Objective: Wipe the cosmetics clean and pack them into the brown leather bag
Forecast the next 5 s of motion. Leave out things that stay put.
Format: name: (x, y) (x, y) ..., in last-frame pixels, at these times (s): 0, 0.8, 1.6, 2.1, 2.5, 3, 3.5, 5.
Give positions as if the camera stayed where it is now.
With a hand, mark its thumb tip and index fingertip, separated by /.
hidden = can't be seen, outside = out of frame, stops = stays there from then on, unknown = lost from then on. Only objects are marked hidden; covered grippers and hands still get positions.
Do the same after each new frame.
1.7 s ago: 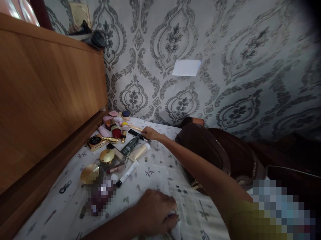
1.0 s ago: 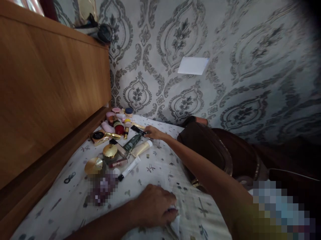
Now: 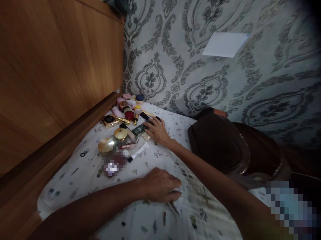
white wipe: (176, 200) (177, 199) (186, 208) (187, 208) (179, 198) (178, 196) hidden (113, 101)
left hand: (179, 195)/(173, 190) (176, 195)/(173, 190) (191, 200)/(184, 200) (195, 204)/(183, 192) (186, 193)/(176, 186) (182, 187)/(178, 188) (151, 131)/(148, 126) (116, 96)/(113, 94)
right hand: (146, 130)/(144, 124) (145, 161)/(139, 160) (234, 213)/(225, 195) (214, 229)/(212, 229) (213, 228)/(211, 228) (220, 226)/(207, 224) (181, 185)/(173, 179) (183, 187)/(174, 188)

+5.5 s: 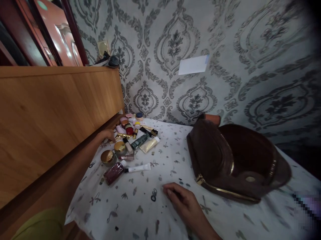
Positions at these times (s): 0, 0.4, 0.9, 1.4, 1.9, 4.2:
white wipe: (114, 134) (134, 148) (198, 192) (167, 164) (179, 169) (175, 170)
right hand: (166, 189)/(162, 192) (166, 189)/(161, 186) (193, 180)/(180, 176) (193, 182)/(178, 177) (189, 184)/(174, 182) (190, 189)/(191, 184)

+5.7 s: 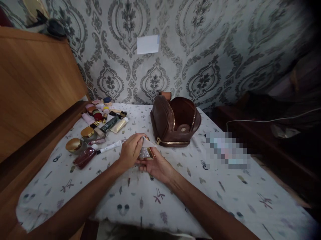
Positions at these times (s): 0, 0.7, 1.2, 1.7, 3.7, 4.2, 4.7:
white wipe: (148, 142) (138, 161) (132, 155) (136, 152) hidden (142, 152) (141, 159)
square gold and black compact: (145, 153) (147, 144) (144, 143) (157, 132) hidden hidden hidden
left hand: (142, 138)/(147, 136) (148, 148)/(143, 133) (135, 131)/(137, 135) (138, 132)/(142, 138) unknown
right hand: (149, 143)/(140, 150) (154, 139)/(148, 140) (149, 143)/(144, 140) (162, 139)/(160, 134) (168, 113)/(166, 109) (173, 110)/(171, 109) (168, 110)/(171, 116)

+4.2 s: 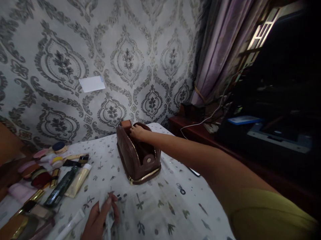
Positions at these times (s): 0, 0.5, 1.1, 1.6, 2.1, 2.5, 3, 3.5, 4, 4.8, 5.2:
white wipe: (108, 221) (107, 238) (83, 217) (14, 225) outside outside (12, 229) (56, 226) (100, 223) outside outside
dark red jar with copper lid: (31, 172) (31, 172) (31, 172) (31, 172) (31, 172) (31, 172) (52, 180) (80, 189) (115, 202) (116, 218) hidden
left hand: (111, 195)/(115, 203) (113, 197)/(117, 195) (76, 228)/(85, 215) (17, 228)/(7, 224) (5, 222)/outside (18, 231)/(14, 220) (28, 169)/(26, 166) (29, 170)/(29, 161) (100, 232)/(106, 204) (103, 204)/(95, 221) outside/(124, 222)
right hand: (135, 138)/(132, 138) (121, 155)/(128, 158) (83, 234)/(92, 235) outside outside outside outside unknown

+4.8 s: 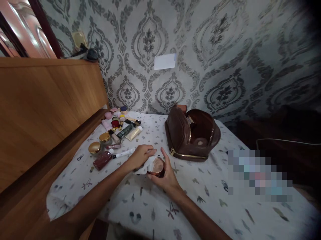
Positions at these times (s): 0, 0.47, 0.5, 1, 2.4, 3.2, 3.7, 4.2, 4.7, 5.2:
white wipe: (145, 167) (171, 180) (172, 181) (164, 168) (155, 151) (148, 171) (144, 173) (145, 173) (147, 172) (150, 175)
dark red jar with copper lid: (156, 167) hidden hidden hidden (152, 163) (156, 160) (154, 160) (152, 160) (160, 158) (168, 162)
left hand: (157, 149)/(150, 155) (168, 165)/(173, 165) (170, 172)/(174, 166) (160, 158)/(158, 164) (151, 147)/(152, 156) (149, 145)/(156, 157) (146, 144)/(156, 162) unknown

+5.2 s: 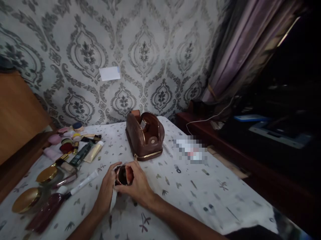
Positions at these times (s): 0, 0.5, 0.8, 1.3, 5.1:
white wipe: (114, 196) (104, 191) (114, 194) (109, 185) (116, 193)
dark red jar with copper lid: (124, 175) (116, 182) (123, 176) (120, 179) hidden
left hand: (113, 169)/(120, 165) (109, 163)/(115, 169) (116, 167)/(121, 167) (111, 165)/(118, 168) (119, 168)/(123, 184)
right hand: (114, 189)/(122, 170) (112, 201)/(114, 170) (113, 190)/(122, 170) (114, 194)/(115, 171) (137, 121)/(137, 121)

